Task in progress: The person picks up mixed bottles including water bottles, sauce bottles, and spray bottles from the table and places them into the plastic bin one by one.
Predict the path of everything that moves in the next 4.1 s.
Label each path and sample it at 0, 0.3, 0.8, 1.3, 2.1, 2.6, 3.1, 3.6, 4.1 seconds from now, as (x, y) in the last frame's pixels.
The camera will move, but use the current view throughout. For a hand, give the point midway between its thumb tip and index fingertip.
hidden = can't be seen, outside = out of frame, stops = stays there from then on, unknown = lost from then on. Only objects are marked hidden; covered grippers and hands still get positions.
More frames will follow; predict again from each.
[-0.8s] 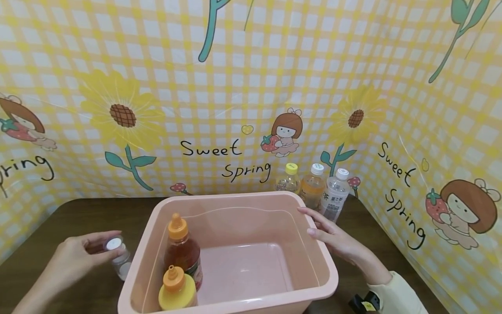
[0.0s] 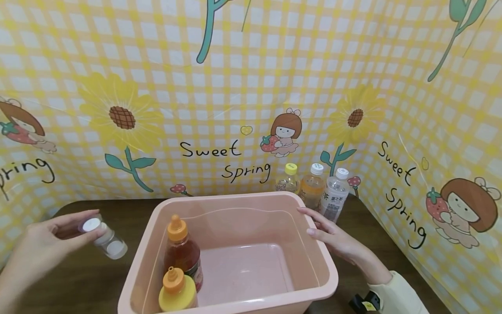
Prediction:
small clear spray bottle with white top: (104, 238) (98, 230) (93, 215) (96, 203) (120, 188) (146, 193) (160, 206) (167, 212) (172, 218)
left hand: (93, 221) (87, 210) (81, 195) (82, 182) (105, 169) (131, 177) (150, 188) (162, 197) (170, 209)

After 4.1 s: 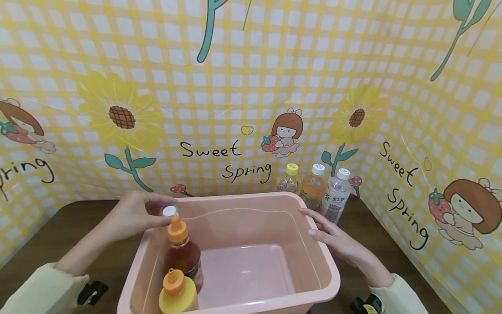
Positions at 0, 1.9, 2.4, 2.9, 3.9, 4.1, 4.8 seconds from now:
right hand: (294, 219) (294, 220) (295, 220) (294, 218) (316, 203) (322, 199) (339, 179)

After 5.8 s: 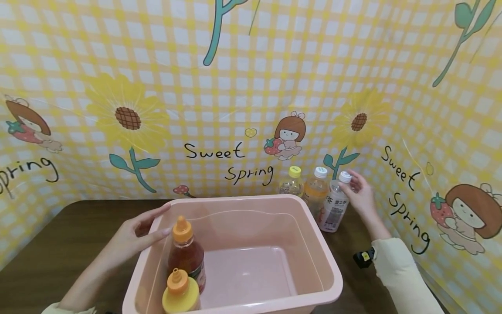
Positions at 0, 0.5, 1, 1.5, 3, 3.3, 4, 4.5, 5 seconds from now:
peach tea bottle with white and pink label: (336, 203) (335, 204) (338, 203) (342, 200) (349, 186) (357, 179) (358, 182) (336, 195) (314, 217)
right hand: (334, 176) (334, 177) (338, 175) (343, 170) (363, 152) (378, 144) (386, 144) (362, 158) (330, 178)

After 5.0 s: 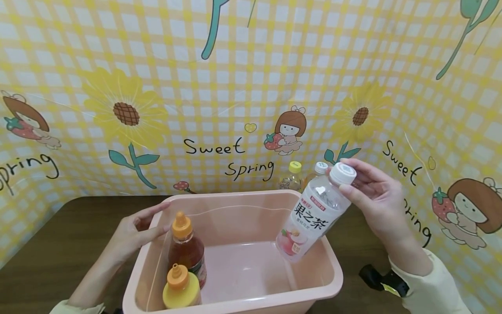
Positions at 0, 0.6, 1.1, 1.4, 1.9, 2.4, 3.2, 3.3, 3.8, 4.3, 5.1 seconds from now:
peach tea bottle with white and pink label: (314, 214) (300, 230) (296, 244) (296, 251) (296, 260) (296, 267) (297, 274) (297, 274) (298, 274) stops
right hand: (330, 173) (313, 197) (304, 211) (301, 216) (298, 226) (295, 237) (295, 249) (295, 249) (300, 234) (310, 209) (320, 174)

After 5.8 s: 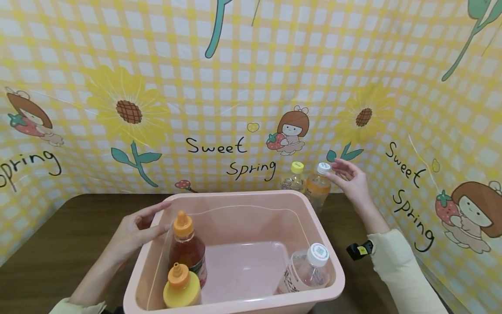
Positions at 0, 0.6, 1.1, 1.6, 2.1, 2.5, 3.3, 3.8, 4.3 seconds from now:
orange-labeled drink bottle with white cap: (318, 188) (318, 188) (318, 188) (319, 189) (326, 188) (334, 187) (342, 185) (352, 179) (360, 176)
right hand: (320, 166) (316, 165) (312, 165) (313, 166) (322, 162) (335, 156) (352, 146) (367, 141) (384, 136)

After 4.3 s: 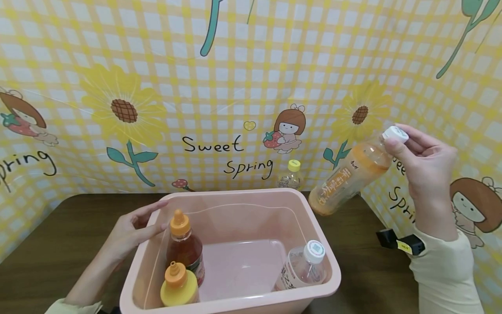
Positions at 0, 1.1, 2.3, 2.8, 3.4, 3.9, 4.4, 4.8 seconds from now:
orange-labeled drink bottle with white cap: (354, 174) (331, 180) (301, 212) (296, 222) (290, 233) (286, 240) stops
right hand: (379, 133) (364, 136) (311, 173) (300, 185) (291, 194) (283, 208) stops

